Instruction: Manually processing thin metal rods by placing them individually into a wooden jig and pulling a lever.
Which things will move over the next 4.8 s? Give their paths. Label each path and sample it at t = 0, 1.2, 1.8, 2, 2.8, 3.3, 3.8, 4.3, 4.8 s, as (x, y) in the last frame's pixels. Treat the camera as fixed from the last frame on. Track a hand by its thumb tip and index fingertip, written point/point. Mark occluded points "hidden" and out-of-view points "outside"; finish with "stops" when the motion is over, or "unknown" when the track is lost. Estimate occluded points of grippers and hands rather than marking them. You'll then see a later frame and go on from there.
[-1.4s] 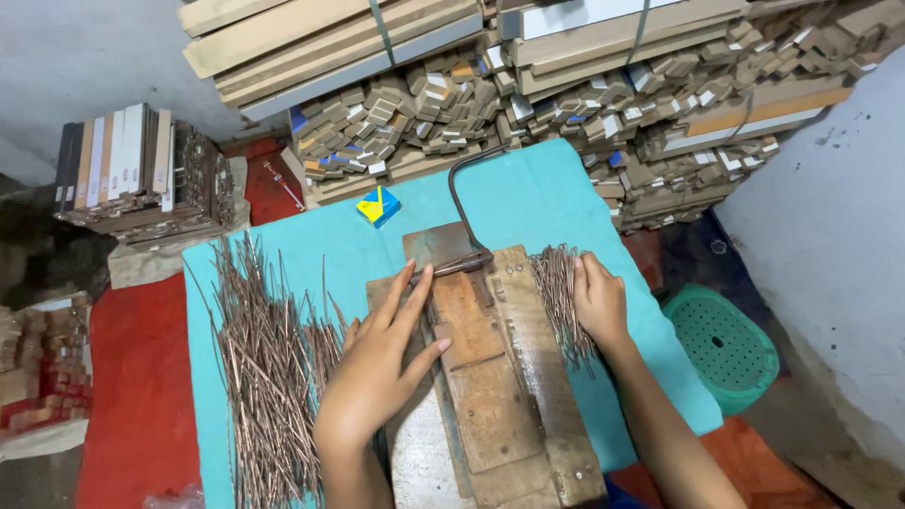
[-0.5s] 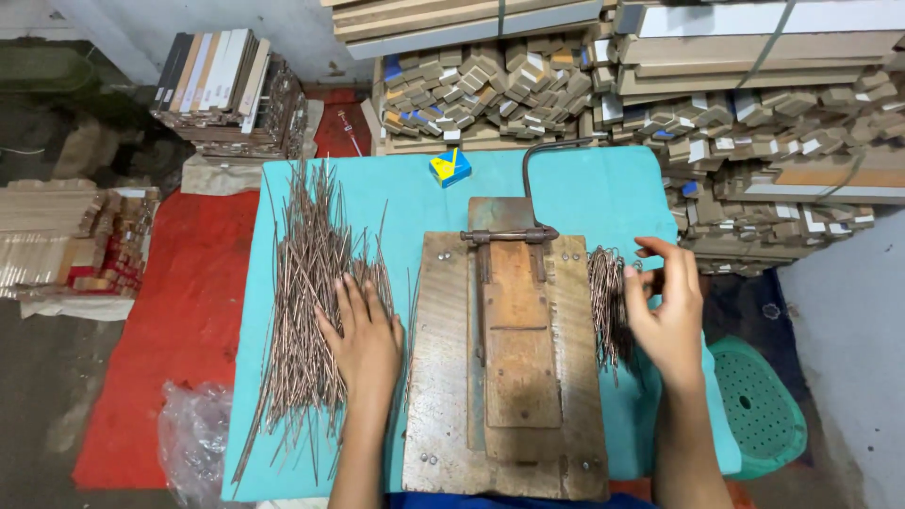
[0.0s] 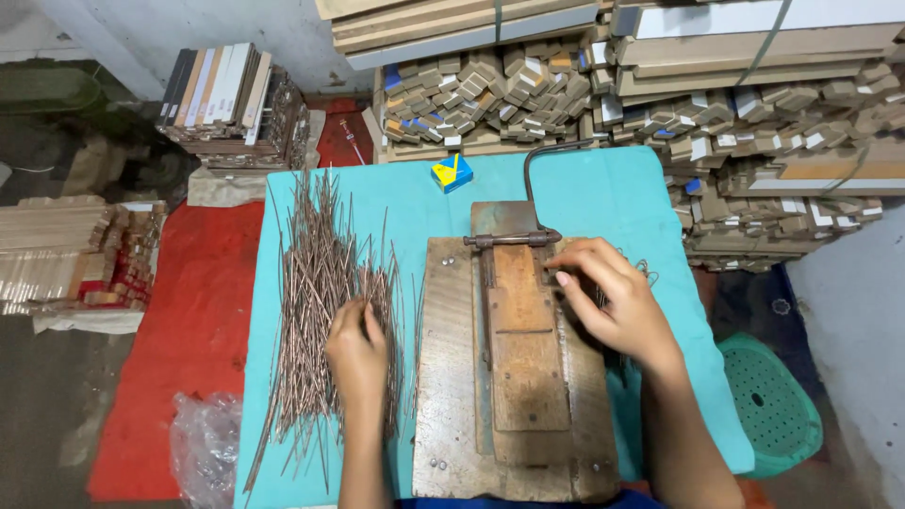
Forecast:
pair of thin copper rods: (368, 290) (544, 211) (548, 211) (545, 212) (539, 137) (536, 157) (508, 195) (502, 222) (498, 223)
left hand: (366, 310)/(364, 301) (530, 249)/(538, 229) (533, 278)/(537, 260) (526, 281)/(537, 270) (480, 292)/(494, 258) (482, 306)/(505, 270) (493, 317)/(516, 272) (493, 331)/(517, 287) (499, 336)/(518, 286)
right hand: (559, 276)/(550, 267) (540, 222)/(539, 210) (542, 224)/(536, 210) (534, 235)/(533, 215) (538, 118)/(539, 113) (537, 133)/(536, 127) (505, 187)/(504, 182) (500, 204)/(493, 201) (522, 165)/(545, 173)

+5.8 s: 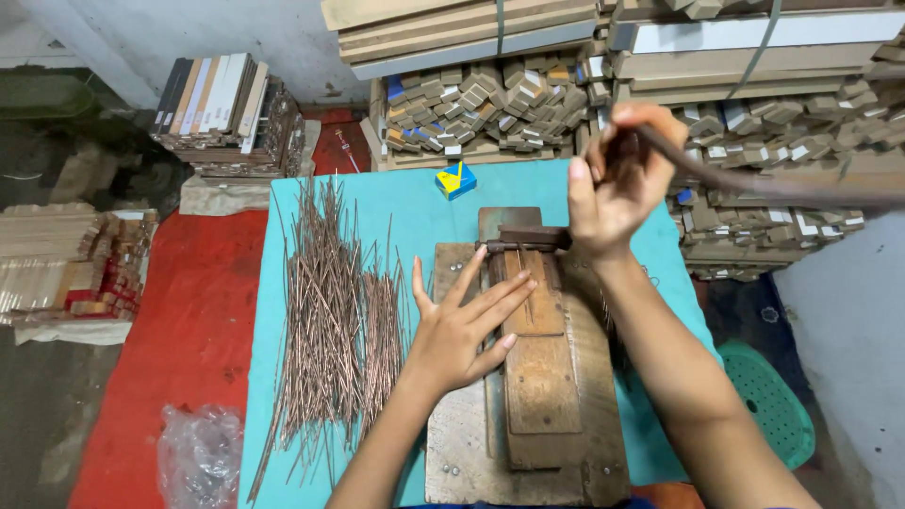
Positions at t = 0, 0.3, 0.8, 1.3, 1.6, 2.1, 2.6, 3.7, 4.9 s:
bent metal jig lever: (672, 153) (665, 322) (641, 378) (659, 283) (592, 72) (540, 173) (534, 177) stops
pair of thin copper rods: (523, 266) (528, 299) (528, 304) (531, 299) (535, 296) (533, 293) (529, 298) hidden hidden
left hand: (513, 337)/(534, 286) (518, 338)/(534, 286) (522, 344)/(538, 281) (525, 336)/(542, 278) (525, 330)/(538, 276) (522, 326)/(540, 275) (519, 332)/(530, 287) (394, 334)/(374, 312) (356, 303)/(360, 299)
right hand: (570, 151)/(621, 113) (601, 283)/(635, 269) (596, 367)/(609, 366) (609, 238)/(616, 232) (573, 102)/(610, 55) (532, 174)/(541, 145) (522, 262)/(544, 280) (628, 291)/(631, 313) (646, 280)/(652, 263)

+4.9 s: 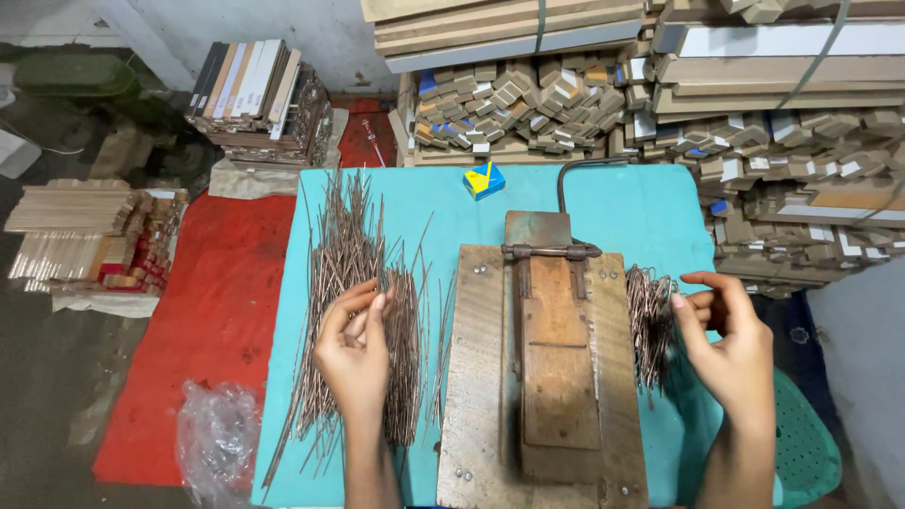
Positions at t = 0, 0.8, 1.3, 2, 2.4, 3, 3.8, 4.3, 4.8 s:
pair of thin copper rods: (382, 287) (584, 256) (603, 277) (581, 274) (578, 272) (591, 272) (567, 248) (567, 134) (554, 148)
left hand: (377, 305)/(381, 301) (573, 289)/(573, 283) (600, 311)/(597, 288) (591, 304)/(609, 276) (583, 295)/(606, 262) (593, 306)/(609, 275) (582, 246)/(602, 236) (575, 117)/(588, 118) (559, 136)/(570, 131)
right hand: (679, 300)/(686, 283) (562, 341)/(561, 321) (568, 341)/(567, 327) (563, 342)/(560, 326) (559, 340)/(557, 324) (558, 344)/(555, 330) (548, 314)/(546, 294) (567, 211)/(556, 190) (539, 220)/(538, 209)

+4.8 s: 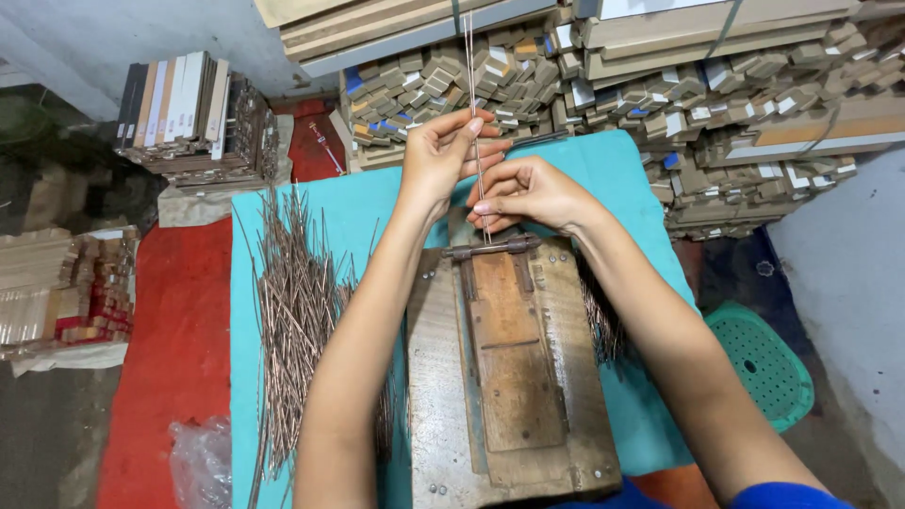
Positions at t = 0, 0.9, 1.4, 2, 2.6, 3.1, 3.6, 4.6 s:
bent metal jig lever: (516, 144) (516, 144) (516, 144) (504, 170) (504, 50) (657, 245) (622, 347) (501, 82)
pair of thin copper rods: (477, 134) (483, 222) (483, 213) (484, 235) (481, 223) (495, 276) (498, 326) (479, 310)
left hand: (479, 121)/(491, 113) (492, 212)/(498, 210) (502, 306)/(513, 241) (498, 352)/(514, 290) (494, 335)/(510, 283) (499, 354)/(510, 321) (493, 413)/(505, 355) outside/(506, 354)
right hand: (474, 211)/(472, 199) (469, 161)/(461, 165) (467, 172)/(466, 175) (497, 158)/(519, 190) (485, 59)/(498, 49) (590, 283)/(631, 226) (605, 474)/(600, 459) (480, 97)/(494, 63)

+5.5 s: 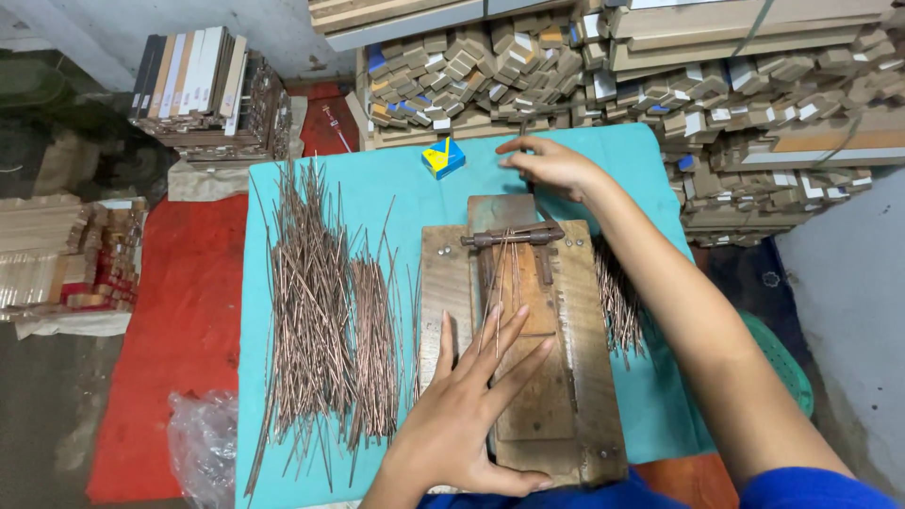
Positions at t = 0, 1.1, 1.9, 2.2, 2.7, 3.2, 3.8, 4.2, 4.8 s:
wooden bending jig: (516, 348) (516, 348) (518, 351) (515, 326) stops
bent metal jig lever: (526, 156) (510, 142) stops
pair of thin copper rods: (503, 290) (630, 187) hidden hidden hidden hidden hidden hidden hidden
thin copper rod: hidden hidden hidden hidden hidden hidden hidden (335, 335) (389, 218)
left hand: (548, 485)/(552, 341) (552, 470)/(558, 351) (464, 365)/(433, 301) (475, 343)/(455, 283) (378, 328)/(352, 312) (370, 347)/(348, 331) (358, 341)/(359, 340) (339, 343)/(342, 347) (390, 252)/(385, 255)
right hand: (500, 161)/(495, 156) (658, 144)/(650, 141) (575, 310)/(583, 264) (570, 285)/(584, 239) (559, 289)/(581, 234) (553, 314)/(568, 256) (549, 312)/(566, 247) (545, 289)/(552, 222) (432, 234)/(404, 180)

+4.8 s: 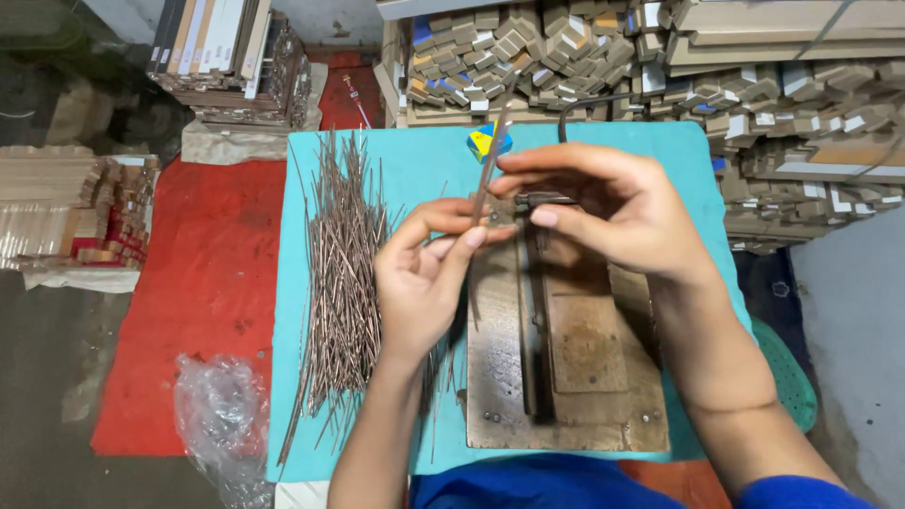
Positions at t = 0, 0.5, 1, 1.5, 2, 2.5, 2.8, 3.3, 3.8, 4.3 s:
bent metal jig lever: (561, 124) (561, 124) (561, 124) (561, 124) (561, 124) (561, 124) (561, 124) (561, 124) (575, 124) (592, 35)
thin copper rod: (482, 198) (610, 136) (663, 123) (671, 157) (637, 91) (593, 64) (585, 89) (563, 175) (573, 185) (569, 183)
thin copper rod: (475, 240) (559, 227) (525, 206) (496, 261) (498, 273) (510, 248) hidden hidden hidden hidden
left hand: (479, 233)/(473, 235) (568, 201)/(568, 198) (517, 232)/(516, 234) (486, 271)/(486, 278) (501, 281)/(488, 279) (513, 275)/(511, 262) (525, 278)/(528, 256) (558, 321)/(577, 264) (579, 338)/(585, 271) (576, 350)/(584, 267)
right hand: (536, 219)/(510, 161) (599, 146)/(602, 141) (676, 97)/(696, 96) (678, 145)/(698, 143) (669, 13)/(680, 15) (599, 28)/(605, 26) (589, 42)/(592, 41) (561, 124)/(559, 116) (582, 102)/(605, 139) (574, 8)/(570, 35)

